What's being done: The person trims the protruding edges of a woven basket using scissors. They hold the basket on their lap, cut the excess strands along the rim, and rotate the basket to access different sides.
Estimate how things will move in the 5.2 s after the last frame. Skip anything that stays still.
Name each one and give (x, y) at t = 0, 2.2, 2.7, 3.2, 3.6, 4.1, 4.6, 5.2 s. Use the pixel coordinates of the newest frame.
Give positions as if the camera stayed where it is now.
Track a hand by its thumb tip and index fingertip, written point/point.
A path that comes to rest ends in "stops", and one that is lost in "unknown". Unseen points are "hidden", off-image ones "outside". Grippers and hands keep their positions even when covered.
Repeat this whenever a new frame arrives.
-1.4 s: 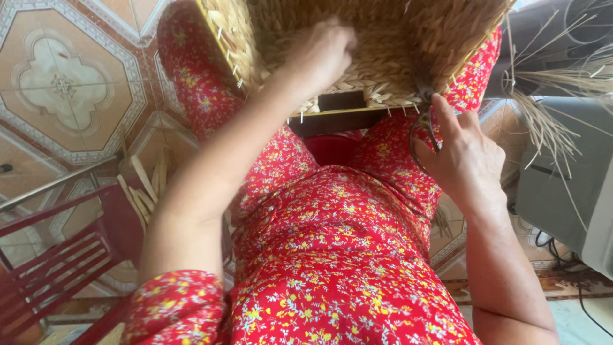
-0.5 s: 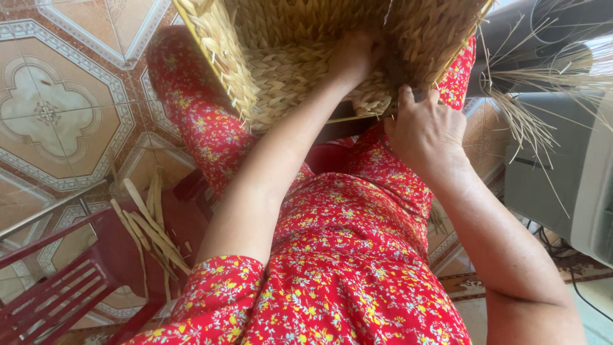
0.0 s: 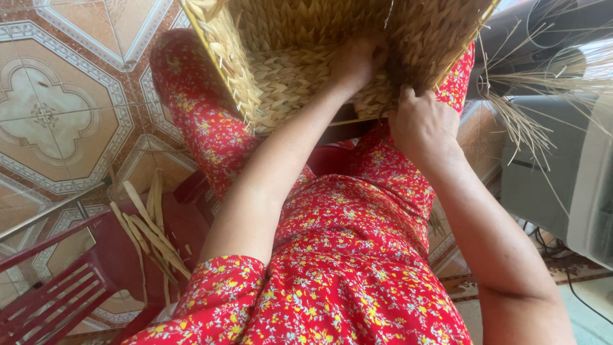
woven rectangular basket: (326, 53) hidden hidden (329, 60) (335, 62) (329, 74) (343, 72) (346, 69)
metal scissors: (400, 84) (381, 119) (384, 117) (384, 117) (387, 107) (409, 139) (341, 128) (330, 125)
right hand: (394, 114)/(411, 100) (385, 149)/(390, 115) (386, 140)/(393, 107) (384, 136)/(393, 104) (384, 130)/(392, 98) (402, 166)/(414, 128) (346, 155)/(349, 117) (332, 152)/(333, 115)

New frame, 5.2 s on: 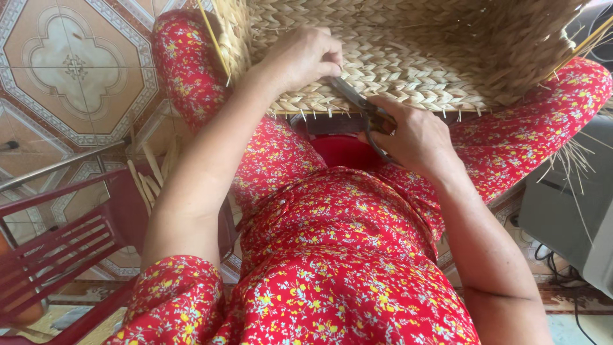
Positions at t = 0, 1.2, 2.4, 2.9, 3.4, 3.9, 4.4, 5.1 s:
metal scissors: (367, 108) (376, 100) (382, 115) (360, 108) (324, 94) (325, 96) (321, 106) (312, 103)
left hand: (338, 74)/(332, 69) (326, 66)/(325, 66) (283, 50)/(290, 59) (263, 57)/(262, 58) (261, 50)/(266, 50) (258, 35)/(262, 37) (263, 55)/(261, 57) (262, 73)/(262, 67)
right hand: (364, 137)/(372, 98) (377, 126)/(379, 90) (390, 144)/(387, 103) (359, 143)/(367, 97) (328, 124)/(329, 80) (331, 124)/(329, 83) (329, 127)/(319, 90) (317, 127)/(307, 88)

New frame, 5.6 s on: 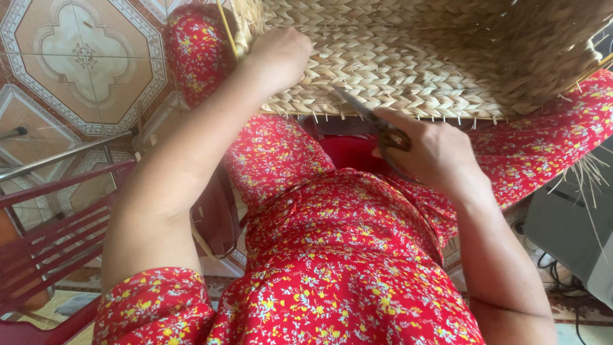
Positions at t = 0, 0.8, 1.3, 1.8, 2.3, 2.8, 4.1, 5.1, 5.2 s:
metal scissors: (378, 125) (377, 108) (374, 110) (387, 109) (387, 110) (359, 107) (345, 81) (334, 82) (334, 83)
left hand: (293, 60)/(292, 63) (318, 67)/(316, 70) (312, 25)/(318, 25) (318, 69)/(312, 72) (316, 64)/(313, 66) (320, 66)/(318, 62) (290, 39)/(294, 27) (289, 52)/(289, 35) (289, 50)/(291, 33)
right hand: (376, 151)/(381, 109) (378, 135)/(376, 91) (373, 143)/(376, 95) (385, 146)/(391, 95) (386, 145)/(390, 96) (359, 135)/(359, 92) (346, 109)/(350, 66) (339, 102)/(334, 72) (337, 101)/(333, 73)

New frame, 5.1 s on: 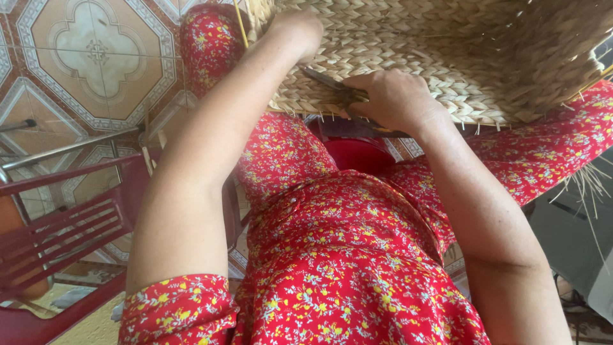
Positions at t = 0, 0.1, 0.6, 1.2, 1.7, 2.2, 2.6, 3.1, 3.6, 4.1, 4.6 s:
woven rectangular basket: (425, 55) (425, 55) (423, 52) (428, 53) (427, 55) (429, 57) (427, 55) (428, 58) (423, 62) (423, 60) (418, 73)
metal scissors: (345, 91) (345, 92) (337, 89) (353, 77) (350, 78) (330, 82) (330, 80) (320, 84) (391, 81) (354, 74) (441, 94)
left hand: (300, 60)/(301, 43) (300, 58)/(303, 41) (296, 51)/(302, 40) (306, 32)/(305, 33) (301, 36)/(303, 31) (301, 43)/(301, 36) (296, 45)/(299, 37) (297, 43)/(298, 35) (322, 22)/(320, 21) (319, 39)/(317, 30) (342, 31)/(340, 33)
right hand: (349, 112)/(345, 81) (347, 110)/(344, 82) (336, 109)/(344, 86) (354, 100)/(358, 64) (349, 105)/(354, 67) (328, 106)/(332, 72) (326, 105)/(331, 69) (323, 101)/(320, 71) (381, 112)/(395, 72) (353, 100)/(363, 64) (422, 121)/(445, 80)

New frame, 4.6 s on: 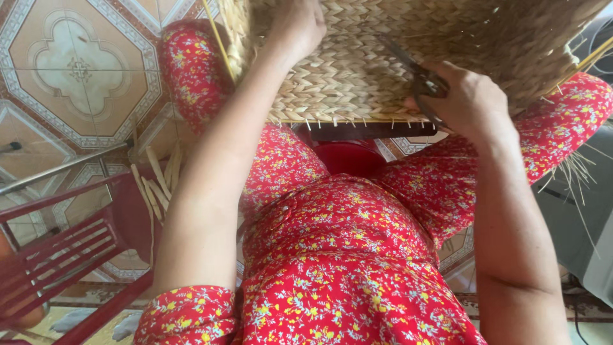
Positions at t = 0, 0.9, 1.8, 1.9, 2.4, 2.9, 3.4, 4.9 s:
woven rectangular basket: (397, 56) (373, 64) (355, 58) (345, 57) (341, 56) (337, 58) (341, 58) (349, 58)
metal scissors: (420, 76) (471, 110) (509, 116) (503, 118) (477, 97) (477, 114) (471, 102) (496, 167)
left hand: (318, 20)/(316, 21) (399, 69)/(398, 63) (434, 51)/(438, 44) (440, 57)/(443, 51) (447, 47)/(446, 53) (451, 38)/(448, 46) (429, 46)/(427, 52) (458, 104)/(453, 102)
right hand: (403, 104)/(423, 61) (455, 136)/(480, 100) (479, 161)/(531, 109) (476, 150)/(524, 106) (467, 115)/(492, 101) (469, 130)/(491, 107) (457, 122)/(483, 95) (485, 204)/(510, 165)

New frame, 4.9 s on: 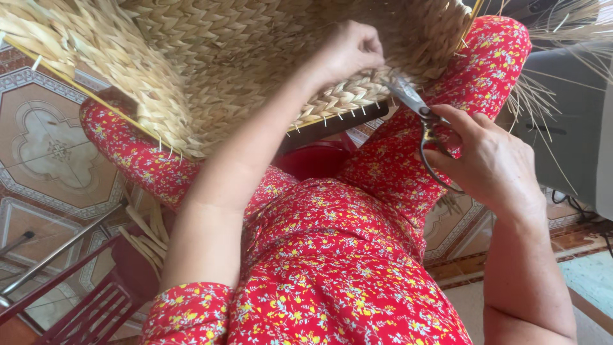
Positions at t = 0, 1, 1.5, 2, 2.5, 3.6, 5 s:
woven rectangular basket: (259, 58) (273, 56) (272, 54) (273, 56) (265, 55) (261, 59) (254, 59)
metal scissors: (424, 115) (411, 115) (387, 116) (380, 119) (388, 125) (414, 120) (424, 127)
left hand: (381, 63)/(376, 63) (339, 114)/(339, 68) (305, 72)/(304, 72) (320, 69)/(317, 68) (341, 64)/(336, 67) (332, 46)/(330, 52) (388, 53)/(382, 51)
right hand: (427, 156)/(438, 108) (416, 153)/(422, 111) (396, 152)/(398, 110) (389, 154)/(387, 110) (398, 159)/(395, 116) (424, 156)/(425, 115) (432, 161)/(432, 122)

